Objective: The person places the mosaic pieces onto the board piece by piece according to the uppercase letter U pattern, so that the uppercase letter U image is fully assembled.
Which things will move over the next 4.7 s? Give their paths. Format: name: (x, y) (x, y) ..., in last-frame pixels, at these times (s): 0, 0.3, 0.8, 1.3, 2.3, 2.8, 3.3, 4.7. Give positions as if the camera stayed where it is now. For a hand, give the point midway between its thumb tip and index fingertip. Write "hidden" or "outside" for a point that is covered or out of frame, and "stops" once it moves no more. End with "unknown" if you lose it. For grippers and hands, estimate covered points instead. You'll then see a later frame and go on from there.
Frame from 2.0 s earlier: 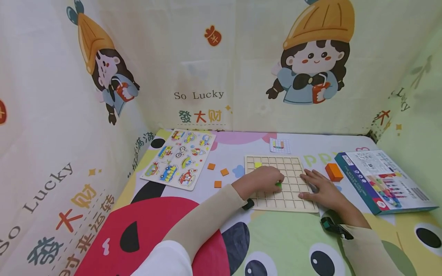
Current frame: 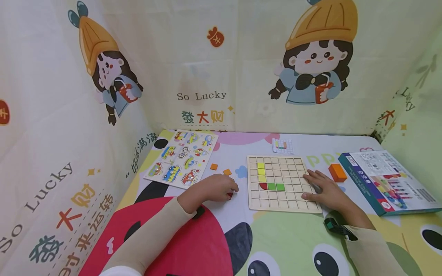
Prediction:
red quarter-circle tile: (230, 195) (229, 196) (232, 195) (232, 194) (231, 193) (229, 194) (230, 191) (268, 183)
left hand: (234, 197) (231, 198) (232, 199) (233, 199) (230, 198) (230, 199) (230, 196) (269, 187)

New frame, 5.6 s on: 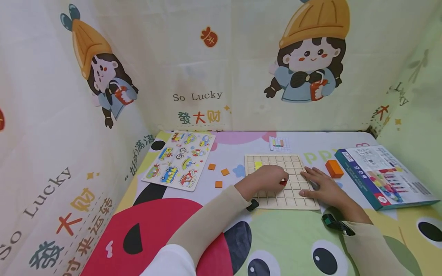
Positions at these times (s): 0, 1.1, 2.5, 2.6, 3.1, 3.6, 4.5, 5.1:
orange square tile: (218, 184) (218, 184) hidden hidden hidden (218, 182) (230, 178) (251, 175)
left hand: (286, 186) (290, 188) (243, 182) (239, 182) (226, 183) (221, 187) (232, 182) (254, 180)

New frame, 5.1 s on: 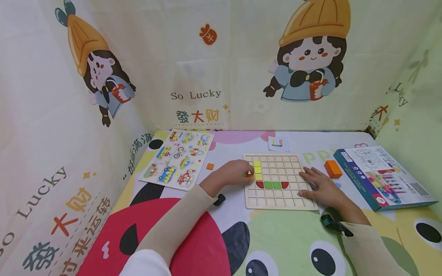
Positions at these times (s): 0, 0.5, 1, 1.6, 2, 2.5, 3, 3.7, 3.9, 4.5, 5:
orange square tile: (250, 175) (262, 176) (274, 177) (282, 176) stops
left hand: (253, 180) (266, 181) (277, 181) (286, 180) (287, 179) (288, 179) (269, 174) (240, 175) (235, 175) (228, 173) (222, 174)

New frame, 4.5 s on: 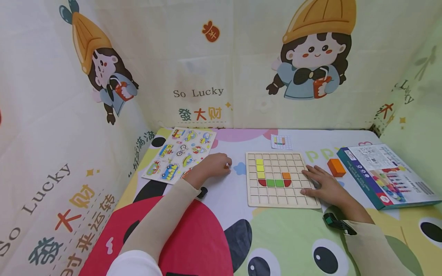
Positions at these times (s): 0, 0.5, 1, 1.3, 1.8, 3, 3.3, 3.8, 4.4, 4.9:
orange square tile: hidden (223, 168) (231, 166) (241, 164) (257, 163) (284, 166) stops
left hand: (230, 171) (225, 172) (232, 171) (241, 170) (259, 168) (286, 169) (288, 170) (288, 170) (285, 169) (257, 167)

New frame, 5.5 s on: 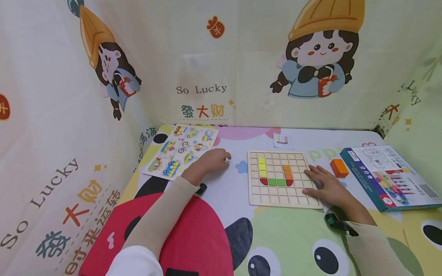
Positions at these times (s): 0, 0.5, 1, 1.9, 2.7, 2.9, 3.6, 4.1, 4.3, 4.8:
orange square tile: hidden hidden (214, 161) (218, 162) (234, 161) (240, 160) (264, 157) (278, 159) (281, 160) (286, 161)
left hand: (230, 162) (219, 163) (215, 163) (219, 166) (235, 165) (241, 164) (266, 161) (279, 162) (283, 162) (289, 164)

